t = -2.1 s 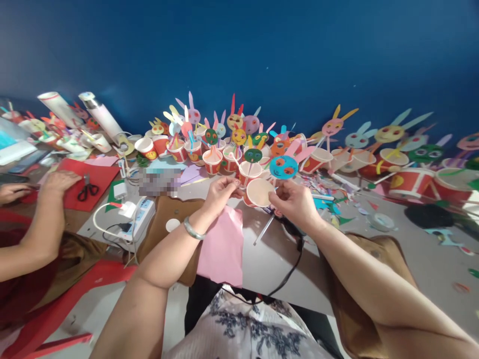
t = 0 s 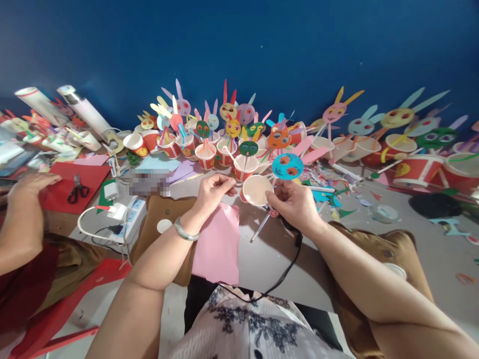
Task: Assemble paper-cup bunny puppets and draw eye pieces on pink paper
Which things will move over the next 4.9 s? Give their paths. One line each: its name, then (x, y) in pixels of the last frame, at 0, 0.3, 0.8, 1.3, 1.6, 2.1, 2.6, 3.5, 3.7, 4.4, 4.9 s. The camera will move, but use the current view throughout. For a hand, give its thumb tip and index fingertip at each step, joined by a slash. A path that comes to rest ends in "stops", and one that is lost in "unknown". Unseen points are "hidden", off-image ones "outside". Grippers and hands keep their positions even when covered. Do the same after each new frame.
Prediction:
left hand: (239, 179)/(234, 183) (240, 180)/(235, 184) (239, 179)/(236, 181) (238, 179)/(234, 184) (241, 183)/(237, 177) (240, 179)/(234, 185) (243, 184)/(236, 180) (241, 182)/(235, 188) (243, 184)/(238, 182) (224, 166)/(236, 177) (239, 180)/(237, 181)

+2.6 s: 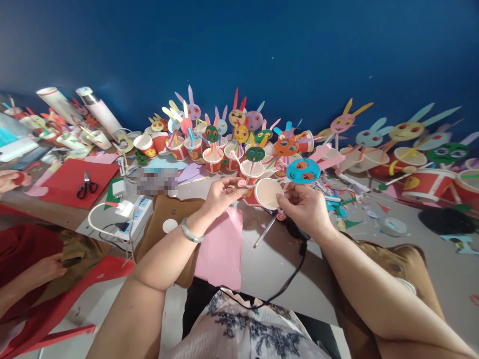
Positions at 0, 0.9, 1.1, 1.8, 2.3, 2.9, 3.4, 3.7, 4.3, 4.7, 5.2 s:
blue-faced paper-cup bunny puppet: (274, 189) (269, 194) (273, 191) (271, 192) (272, 191) (275, 188) (274, 188) (272, 190) (258, 191) stops
thin pink paper strip: (249, 187) (246, 189) (247, 188) (247, 187) (246, 186) (246, 184) (246, 184) (242, 184) (239, 195) (255, 207) (270, 221)
left hand: (250, 189)/(243, 184) (248, 187)/(241, 192) (250, 188)/(244, 186) (232, 170)/(243, 182) (246, 185)/(243, 185) (246, 184)/(240, 184) (246, 184)/(241, 185) (241, 180)/(235, 182) (246, 194)/(245, 194) (250, 206)/(255, 206) (259, 227)/(269, 228)
right hand: (277, 195)/(284, 199) (274, 198)/(284, 206) (277, 196)/(284, 202) (277, 196)/(282, 200) (275, 198)/(281, 199) (278, 194)/(285, 195) (278, 194)/(285, 195) (275, 195)/(280, 198) (263, 192)/(263, 189) (277, 196)/(279, 194) (270, 225)/(272, 233)

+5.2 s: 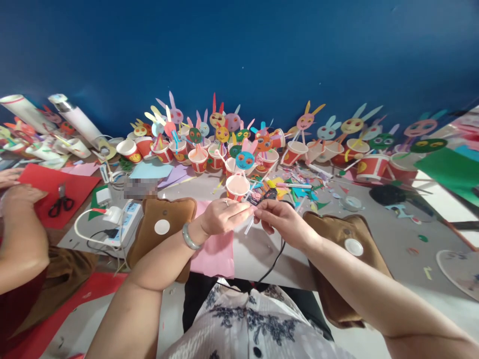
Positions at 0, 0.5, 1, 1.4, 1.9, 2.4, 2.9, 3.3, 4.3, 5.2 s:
yellow glue tube: (275, 183) (275, 183) (275, 183) (275, 183) (291, 174) (310, 163) (278, 196) (267, 195) (264, 199) (270, 190)
right hand: (253, 210)/(256, 218) (255, 209)/(258, 218) (257, 215)/(259, 224) (283, 189)/(285, 191) (267, 185)/(275, 185) (307, 162)/(308, 165) (266, 200)/(269, 196) (253, 201)/(260, 200) (257, 203)/(261, 204) (260, 194)/(266, 199)

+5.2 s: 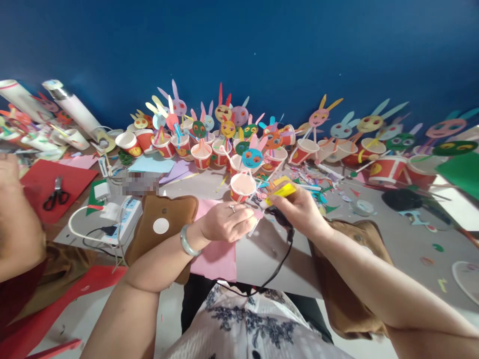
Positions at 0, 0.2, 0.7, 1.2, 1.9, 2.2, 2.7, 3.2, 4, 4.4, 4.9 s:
yellow glue tube: (281, 192) (278, 197) (288, 190) (280, 197) (283, 200) (278, 200) (307, 185) (304, 172) (307, 178) stops
thin pink paper strip: (258, 212) (257, 212) (259, 211) (258, 212) (259, 211) (258, 212) (249, 200) (221, 175) (217, 187) (220, 194) (219, 193)
left hand: (254, 220)/(255, 221) (254, 218)/(254, 220) (251, 216)/(252, 219) (253, 220)/(254, 221) (250, 219)/(256, 220) (253, 217)/(251, 220) (248, 202)/(245, 203) (221, 176)/(213, 176) (220, 189)/(215, 185) stops
right hand: (268, 195)/(274, 201) (267, 197)/(272, 201) (271, 194)/(274, 199) (265, 199)/(270, 201) (265, 202)/(272, 203) (266, 202)/(271, 203) (297, 183)/(303, 183) (301, 176)/(300, 171) (248, 215)/(249, 218) (219, 200)/(220, 197) (217, 188)/(222, 191)

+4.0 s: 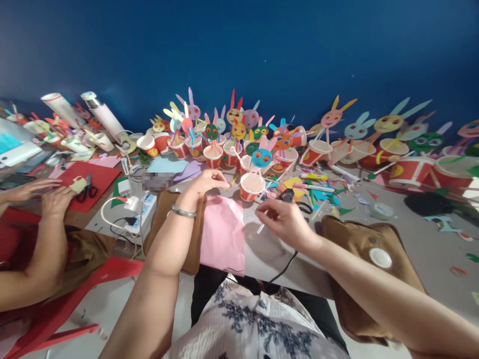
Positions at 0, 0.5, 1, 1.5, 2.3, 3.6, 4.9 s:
left hand: (231, 187)/(226, 184) (232, 189)/(227, 186) (232, 187)/(226, 186) (232, 185)/(226, 184) (234, 184)/(227, 179) (234, 184)/(231, 179) (233, 182)/(232, 176)
right hand: (258, 213)/(258, 215) (229, 197)/(230, 195) (228, 187)/(233, 190) unknown

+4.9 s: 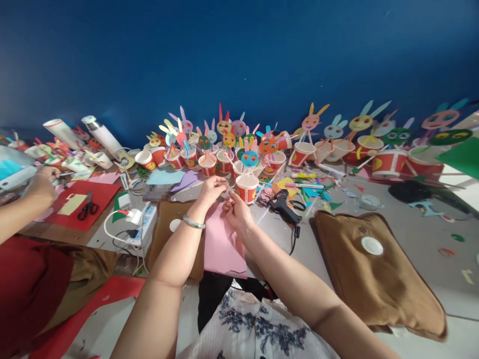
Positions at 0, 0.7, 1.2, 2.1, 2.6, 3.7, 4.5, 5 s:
blue-faced paper-cup bunny puppet: (247, 182) (248, 185) (250, 182) (245, 192) (240, 200) (222, 169) stops
thin pink paper strip: (228, 191) (247, 191) hidden hidden hidden hidden hidden hidden
left hand: (228, 187)/(226, 181) (232, 190)/(229, 187) (235, 182)/(230, 189) (218, 166)/(228, 184) (218, 167)/(231, 179) (179, 168)/(190, 164) (184, 166)/(192, 165) (188, 165)/(197, 166)
right hand: (227, 188)/(230, 194) (248, 196)/(248, 193) (250, 196)/(250, 196) (248, 199)/(250, 203) (247, 203)/(250, 208) (225, 182)/(225, 182) (222, 178)/(224, 179) (222, 178)/(223, 178)

